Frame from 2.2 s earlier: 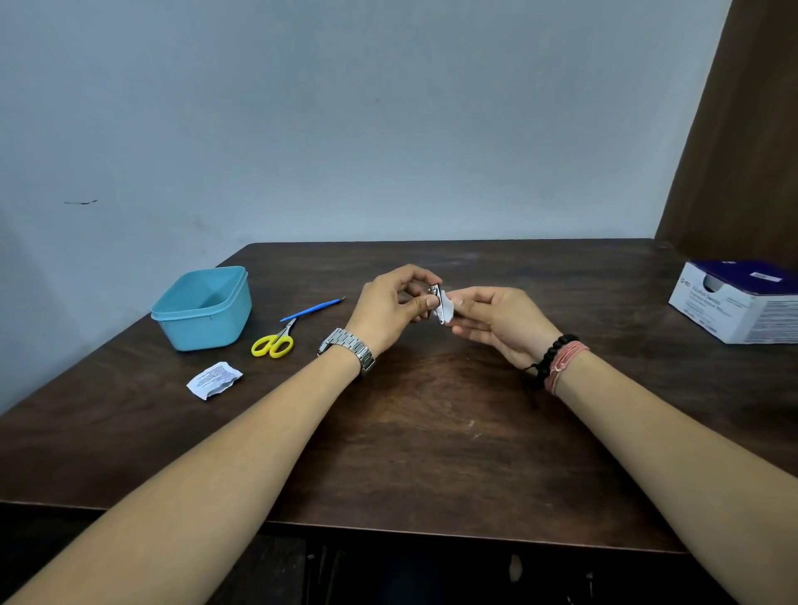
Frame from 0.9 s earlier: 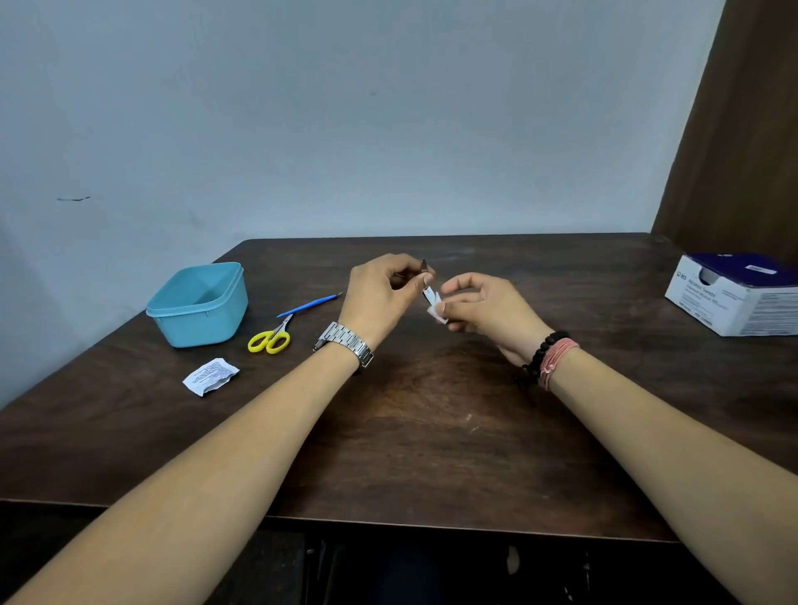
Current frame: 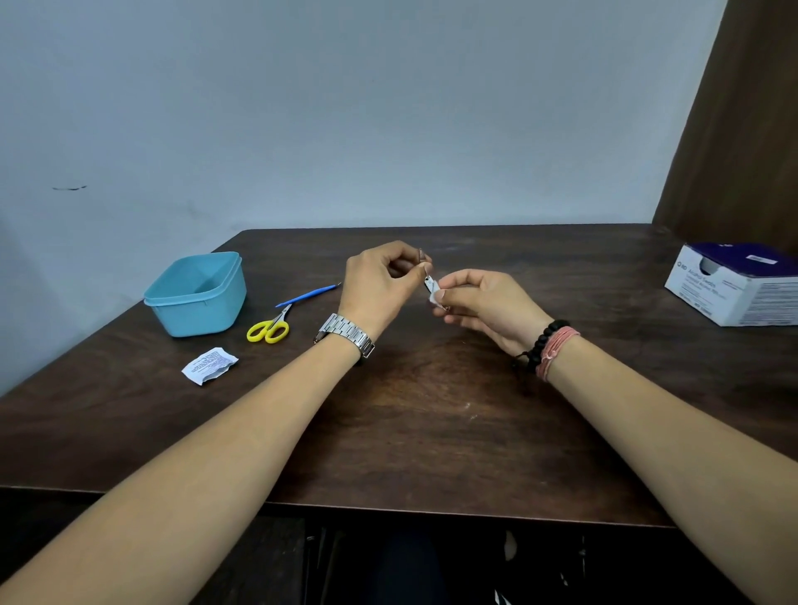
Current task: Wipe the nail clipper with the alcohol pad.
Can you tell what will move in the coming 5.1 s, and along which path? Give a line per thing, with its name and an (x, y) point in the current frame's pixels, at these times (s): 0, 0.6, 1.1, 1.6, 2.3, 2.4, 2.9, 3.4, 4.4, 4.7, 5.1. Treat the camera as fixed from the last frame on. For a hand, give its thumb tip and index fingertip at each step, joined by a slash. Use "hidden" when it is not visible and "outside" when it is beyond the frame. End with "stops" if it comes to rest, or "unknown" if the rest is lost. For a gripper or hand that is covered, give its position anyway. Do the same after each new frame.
metal nail clipper: (429, 279) (427, 278) (442, 301) (433, 272) (412, 260) (423, 265) (442, 274) (444, 272) (441, 265) (442, 268) (448, 271)
white alcohol pad: (438, 298) (439, 300) (441, 293) (442, 290) (443, 286) (448, 278) (450, 277) (450, 280) (449, 274) stops
left hand: (426, 266)/(426, 265) (424, 264)/(421, 265) (436, 277)/(434, 276) (436, 276)/(433, 273) (409, 262)/(421, 251) (419, 270)/(430, 254) (434, 280)/(434, 261) (438, 279)/(435, 263) (434, 276)/(430, 270) (435, 278)/(427, 274) (439, 283)/(435, 267)
right hand: (433, 296)/(435, 288) (436, 297)/(437, 291) (435, 291)/(439, 279) (440, 289)/(441, 275) (443, 284)/(444, 277) (448, 275)/(450, 272) (449, 273)/(445, 264) (447, 275)/(446, 275) (451, 275)/(444, 270) (442, 287)/(434, 270) (445, 277)/(441, 275)

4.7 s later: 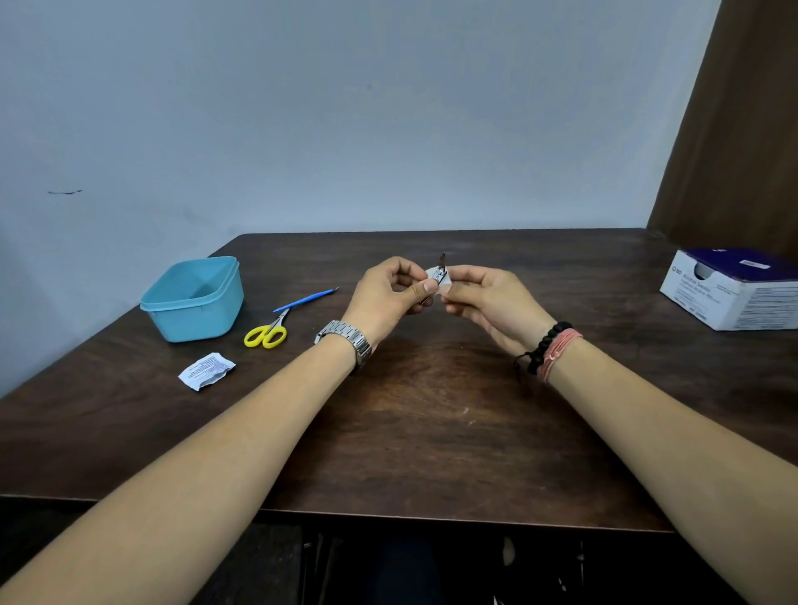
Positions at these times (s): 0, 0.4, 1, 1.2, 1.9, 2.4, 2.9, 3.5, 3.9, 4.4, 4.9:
metal nail clipper: (440, 273) (446, 277) (447, 277) (445, 290) (444, 291) (435, 279) (434, 277) (429, 270) stops
white alcohol pad: (440, 279) (443, 277) (436, 280) (438, 298) (436, 302) (438, 299) (436, 293) (443, 276) stops
left hand: (433, 283)/(425, 279) (438, 288)/(433, 272) (445, 293)/(439, 261) (435, 279)/(449, 257) (438, 283)/(447, 269) (431, 272)/(439, 258) (426, 270)/(435, 258) (423, 265)/(427, 252) (426, 266)/(423, 256) (421, 268)/(420, 258) (425, 268)/(424, 263)
right hand: (441, 292)/(432, 276) (443, 283)/(439, 280) (439, 280)/(433, 284) (440, 286)/(433, 290) (437, 295)/(432, 298) (433, 284)/(426, 294) (438, 291)/(430, 290) (442, 288)/(437, 276) (445, 282)/(438, 271) (444, 277)/(434, 268) (451, 277)/(441, 270)

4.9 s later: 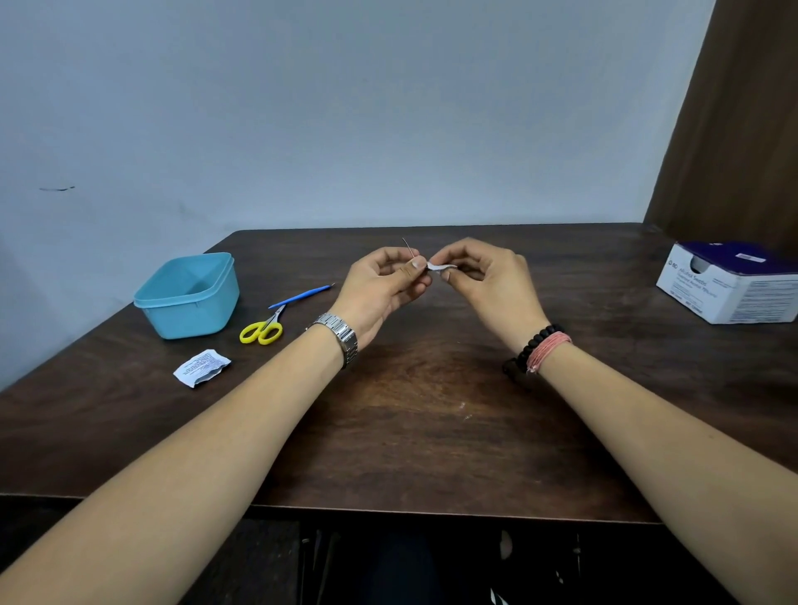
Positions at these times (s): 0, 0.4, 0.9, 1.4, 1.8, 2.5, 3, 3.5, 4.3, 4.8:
metal nail clipper: (421, 263) (422, 263) (414, 270) (430, 280) (431, 277) (444, 282) (444, 286) (446, 282) (443, 282) (441, 277)
white alcohol pad: (441, 267) (444, 266) (450, 262) (449, 268) (436, 265) (448, 263) (447, 270) (462, 249) (449, 265) (459, 250)
left hand: (420, 262)/(419, 257) (415, 261)/(415, 254) (414, 265)/(422, 250) (435, 279)/(424, 262) (434, 279)/(422, 261) (448, 289)/(438, 265) (448, 294)/(438, 265) (446, 294)/(436, 265) (446, 289)/(434, 260) (438, 283)/(437, 265)
right hand: (446, 271)/(437, 264) (447, 267)/(440, 262) (452, 264)/(448, 257) (445, 269)/(444, 265) (439, 272)/(435, 264) (444, 268)/(441, 261) (443, 274)/(443, 274) (459, 250)/(456, 248) (445, 266)/(443, 263) (456, 250)/(452, 245)

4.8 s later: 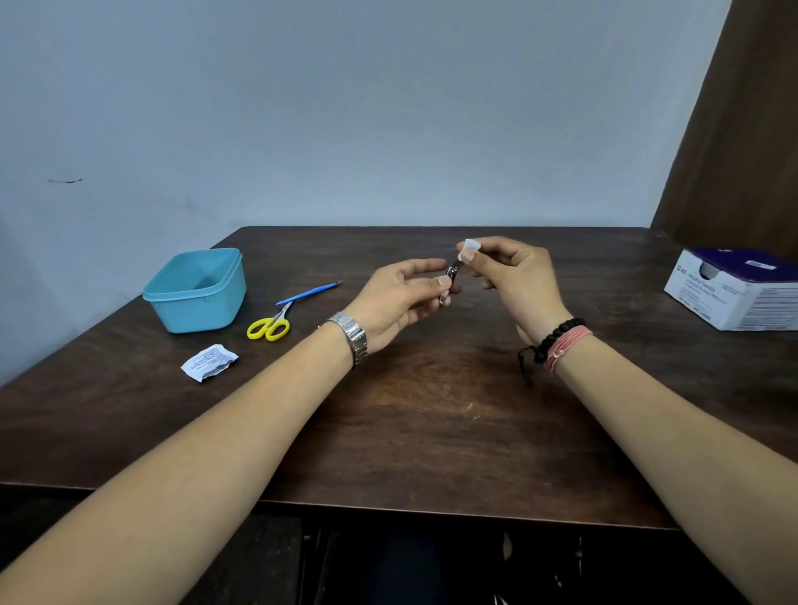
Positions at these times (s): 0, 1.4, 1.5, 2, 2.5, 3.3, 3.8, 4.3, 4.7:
metal nail clipper: (450, 277) (431, 262) (427, 260) (430, 270) (432, 273) (436, 272) (433, 268) (435, 273) (438, 279)
white alcohol pad: (469, 251) (448, 258) (444, 263) (448, 271) (449, 273) (444, 290) (441, 287) (440, 295) (441, 299)
left hand: (447, 284)/(446, 266) (431, 262)/(437, 240) (429, 264)/(435, 241) (433, 268)/(436, 239) (434, 273)/(441, 242) (440, 273)/(446, 249) (437, 267)/(444, 248) (437, 272)/(444, 253) (439, 278)/(449, 261)
right hand: (465, 251)/(462, 246) (450, 261)/(447, 258) (443, 266)/(441, 264) (456, 264)/(447, 267) (457, 267)/(448, 267) (440, 285)/(436, 292) (439, 284)/(434, 288) (436, 292)/(437, 297) (435, 294)/(436, 299)

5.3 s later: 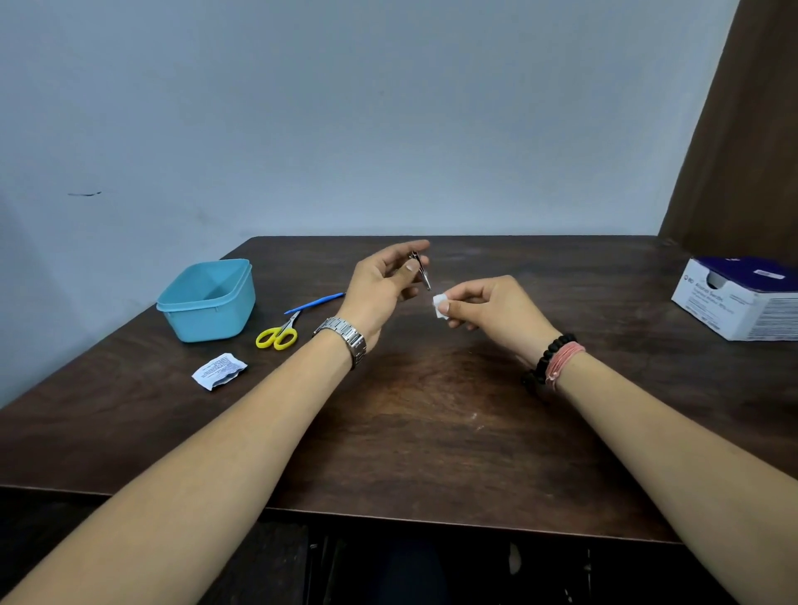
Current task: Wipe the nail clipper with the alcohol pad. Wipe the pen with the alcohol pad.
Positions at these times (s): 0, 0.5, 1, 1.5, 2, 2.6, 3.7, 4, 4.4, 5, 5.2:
metal nail clipper: (420, 269) (234, 245) hidden hidden hidden hidden hidden hidden hidden hidden hidden
white alcohol pad: (440, 306) (440, 308) (450, 310) (444, 312) (446, 310) (459, 300) (458, 278) (464, 275) (463, 275) (482, 259) (470, 269)
blue pen: (315, 303) (315, 303) (315, 303) (315, 303) (332, 297) (412, 261) (469, 264) (476, 263) (477, 262) (478, 272) (476, 265)
left hand: (414, 265)/(427, 247) (240, 244)/(241, 236) (228, 280)/(229, 277) (312, 324)/(279, 315) (306, 298)/(298, 296) (383, 266)/(391, 265) (450, 293)/(456, 299) (452, 290)/(455, 294) (455, 290)/(457, 294) (458, 297)/(465, 303) (453, 291)/(466, 301)
right hand: (437, 303)/(435, 305) (439, 297)/(437, 299) (451, 296)/(450, 302) (440, 302)/(438, 300) (448, 306)/(436, 299) (463, 299)/(456, 290) (460, 280)/(466, 263) (465, 278)/(460, 270) (463, 277)/(459, 266) (483, 258)/(477, 251) (469, 267)/(463, 262)

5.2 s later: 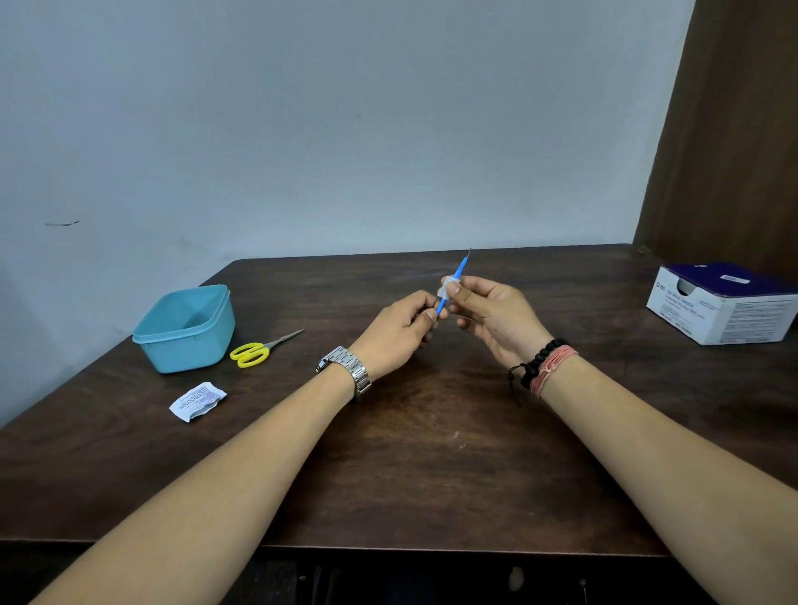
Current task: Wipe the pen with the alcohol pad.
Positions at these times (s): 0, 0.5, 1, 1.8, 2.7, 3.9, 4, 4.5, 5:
white alcohol pad: (448, 287) (469, 267) (467, 269) (450, 282) (443, 287) (428, 314) (424, 317) (425, 322) (424, 326)
blue pen: (453, 283) (459, 287) (458, 289) (451, 287) (455, 269) (420, 288) (419, 289) (424, 296) (423, 305)
left hand: (433, 308)/(445, 318) (436, 312)/(443, 319) (435, 314)/(440, 318) (431, 309)/(444, 320) (438, 310)/(436, 325) (419, 281)/(424, 268) (423, 283)/(421, 276) (429, 289)/(430, 282) (416, 277)/(424, 267)
right hand: (447, 284)/(440, 280) (469, 268)/(465, 261) (469, 270)/(462, 264) (451, 279)/(444, 277) (444, 287)/(438, 283) (430, 311)/(424, 306) (425, 314)/(421, 311) (423, 320)/(420, 316) (420, 326)/(421, 321)

